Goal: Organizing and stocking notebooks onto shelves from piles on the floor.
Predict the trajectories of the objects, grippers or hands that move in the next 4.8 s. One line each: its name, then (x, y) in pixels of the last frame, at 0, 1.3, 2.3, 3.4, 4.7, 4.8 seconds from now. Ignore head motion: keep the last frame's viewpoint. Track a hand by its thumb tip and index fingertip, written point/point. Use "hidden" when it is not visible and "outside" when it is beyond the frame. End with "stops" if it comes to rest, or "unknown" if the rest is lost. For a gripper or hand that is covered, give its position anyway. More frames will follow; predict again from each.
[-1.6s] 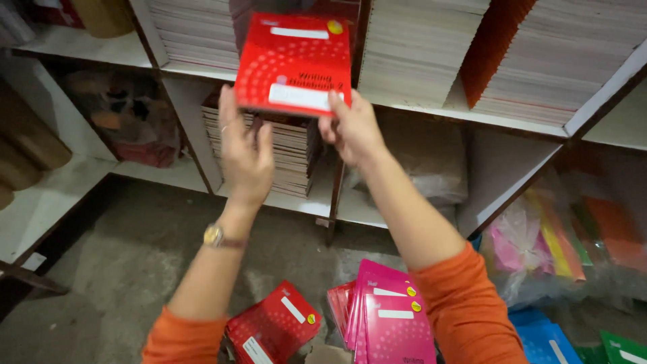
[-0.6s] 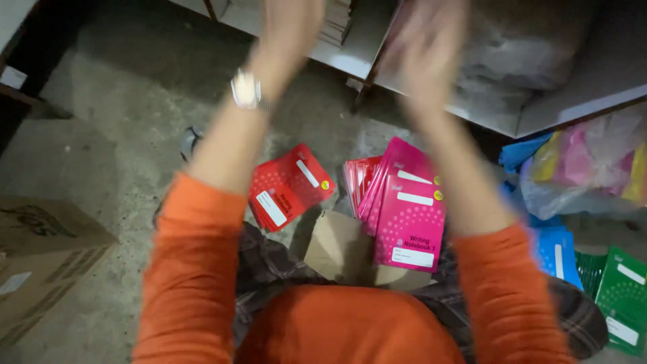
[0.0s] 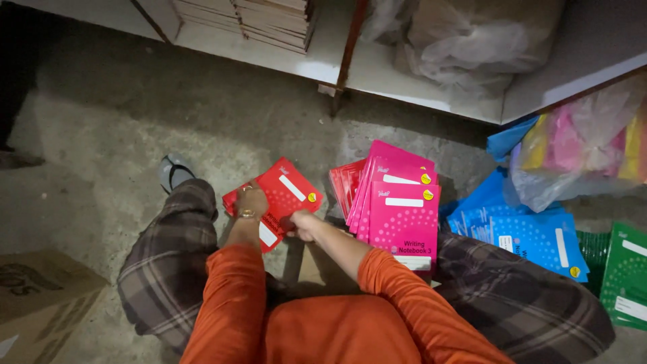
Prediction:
bunch of red notebooks: (277, 202) (397, 209) (281, 230) hidden outside outside
left hand: (260, 196)/(249, 182) (371, 214)/(370, 197) (199, 204)/(185, 158) outside outside outside
right hand: (286, 217)/(280, 216) (407, 191)/(417, 175) (422, 198)/(423, 190) outside outside outside

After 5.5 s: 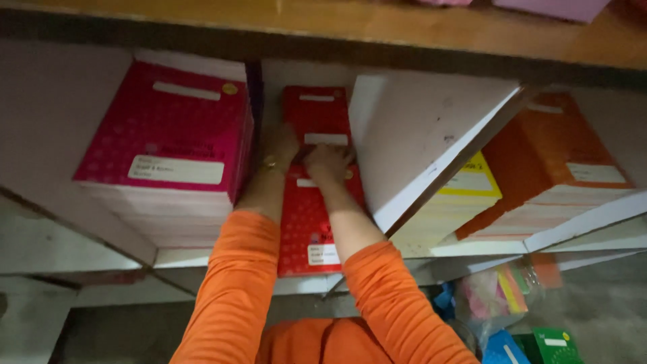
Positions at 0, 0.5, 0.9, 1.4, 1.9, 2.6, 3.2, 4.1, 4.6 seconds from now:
bunch of red notebooks: (315, 222) (318, 224) (324, 227) (305, 105) (313, 110) (315, 113) (315, 113) hidden hidden
bunch of red notebooks: hidden hidden hidden (313, 207) (313, 207) (313, 207) (326, 205) (320, 121) (329, 109)
left hand: (293, 132)/(293, 135) (288, 243)/(276, 241) (296, 248)/(278, 222) (277, 136)/(265, 118) (282, 125)/(290, 134) (294, 191)/(291, 186) (290, 212)/(281, 206) (297, 146)/(281, 137) (307, 140)/(301, 136)
right hand: (312, 156)/(326, 145) (333, 272)/(337, 234) (332, 289)/(338, 252) (316, 167)/(317, 144) (313, 151)/(315, 139) (316, 151)/(319, 146) (305, 166)/(307, 156) (337, 139)/(353, 127) (343, 149)/(350, 136)

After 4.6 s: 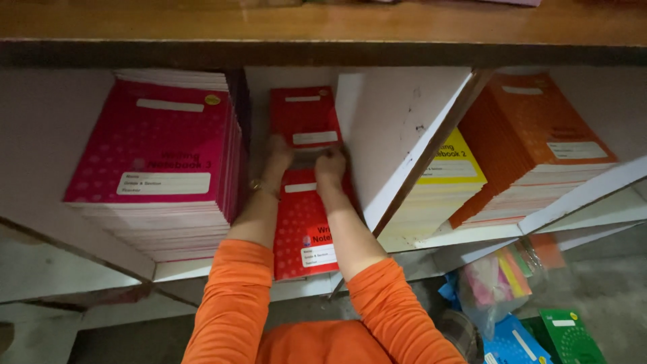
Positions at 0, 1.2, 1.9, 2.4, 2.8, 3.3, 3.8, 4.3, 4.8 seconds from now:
bunch of red notebooks: (305, 117) (292, 120) (292, 120) hidden hidden hidden hidden hidden hidden
bunch of red notebooks: (308, 222) (308, 222) (301, 202) (307, 127) (304, 112) (309, 110) (294, 114) (294, 114) hidden
bunch of red notebooks: hidden hidden (305, 212) (305, 212) (305, 212) (305, 212) (305, 212) (296, 204) (281, 129)
left hand: (290, 148)/(284, 144) (288, 184)/(276, 154) (272, 234)/(260, 210) (277, 142)/(274, 134) (287, 142)/(282, 140) (299, 133)/(291, 132) (285, 197)/(279, 184) (269, 227)/(257, 223) (253, 157)/(241, 147)
right hand: (325, 156)/(332, 142) (314, 166)/(315, 154) (318, 259)/(315, 230) (304, 168)/(301, 142) (306, 148)/(306, 145) (309, 161)/(316, 141) (303, 157)/(308, 150) (301, 187)/(299, 170) (321, 169)/(324, 154)

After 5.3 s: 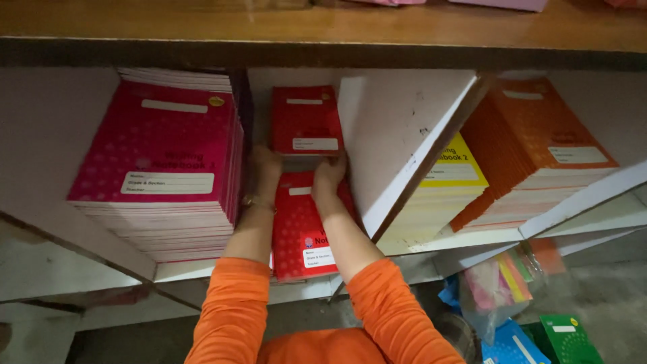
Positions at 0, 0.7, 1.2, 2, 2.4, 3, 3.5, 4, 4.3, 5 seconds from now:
bunch of red notebooks: (306, 225) (306, 225) (305, 239) (287, 142) (298, 117) (301, 113) (249, 137) (249, 137) (249, 137) hidden
bunch of red notebooks: hidden hidden hidden (302, 232) (302, 232) (302, 232) (293, 239) (304, 236) (291, 183) (300, 106)
left hand: (274, 149)/(270, 145) (274, 167)/(277, 170) (277, 254)/(266, 253) (261, 162)/(245, 144) (281, 147)/(271, 137) (294, 140)/(282, 137) (266, 280)/(256, 270) (280, 274)/(264, 246) (257, 229)/(245, 205) (288, 153)/(287, 146)
right hand: (326, 156)/(337, 143) (314, 169)/(318, 155) (303, 260)/(316, 231) (326, 179)/(326, 172) (320, 150)/(325, 142) (306, 150)/(320, 142) (298, 271)/(304, 243) (326, 271)/(321, 258) (337, 272)/(346, 255) (318, 139)/(321, 135)

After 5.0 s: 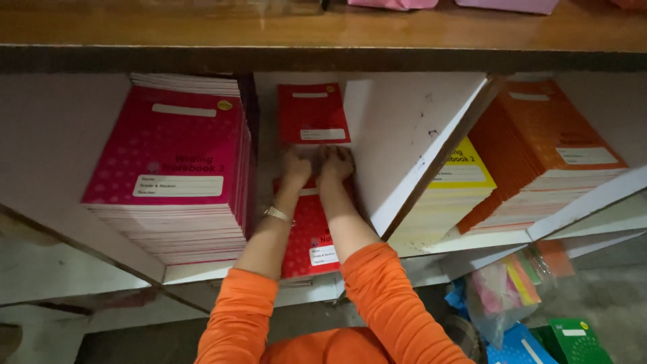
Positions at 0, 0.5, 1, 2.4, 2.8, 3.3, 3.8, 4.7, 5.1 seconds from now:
bunch of red notebooks: (313, 114) (304, 124) (304, 124) hidden hidden hidden hidden hidden hidden
bunch of red notebooks: (312, 229) (312, 229) (312, 245) (316, 119) (317, 111) (298, 114) (298, 114) (298, 114) hidden
bunch of red notebooks: hidden hidden hidden (312, 228) (312, 228) (312, 228) (305, 224) (305, 131) (319, 103)
left hand: (301, 160)/(299, 154) (291, 205)/(282, 185) (290, 259)/(275, 246) (306, 159)/(303, 154) (303, 156)/(300, 153) (289, 221)/(274, 204) (281, 248)/(270, 240) (277, 155)/(266, 147) (301, 133)/(284, 127)
right hand: (330, 147)/(334, 143) (325, 164)/(330, 155) (322, 250)/(322, 229) (335, 154)/(344, 150) (339, 138)/(340, 140) (317, 176)/(320, 167) (325, 224)/(322, 202) (335, 161)/(340, 154) (338, 138)/(343, 135)

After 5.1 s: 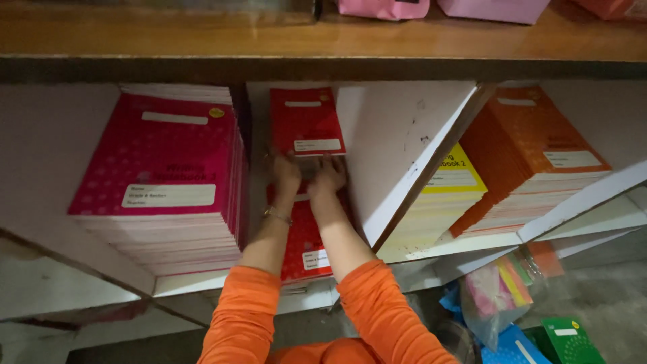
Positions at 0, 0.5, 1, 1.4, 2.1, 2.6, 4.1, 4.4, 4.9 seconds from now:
bunch of red notebooks: (307, 121) (302, 122) (288, 133) (288, 133) (288, 133) hidden hidden hidden hidden
bunch of red notebooks: (306, 233) (306, 233) (302, 241) (300, 243) (293, 159) (299, 127) (254, 116) stops
bunch of red notebooks: hidden hidden hidden hidden (303, 243) (303, 243) (297, 236) (300, 210) (290, 150)
left hand: (289, 151)/(272, 145) (288, 151)/(274, 150) (284, 282)/(274, 268) (283, 276)/(272, 251) (265, 201)/(243, 177) (294, 164)/(296, 164) (279, 272)/(264, 260) (270, 262)/(256, 232) (261, 185)/(250, 173)
right hand: (328, 156)/(333, 152) (322, 153)/(325, 151) (319, 248)/(319, 221) (317, 250)/(317, 230) (325, 196)/(331, 189) (320, 155)/(326, 149) (318, 242)/(319, 220) (316, 233)/(328, 205) (320, 183)/(325, 172)

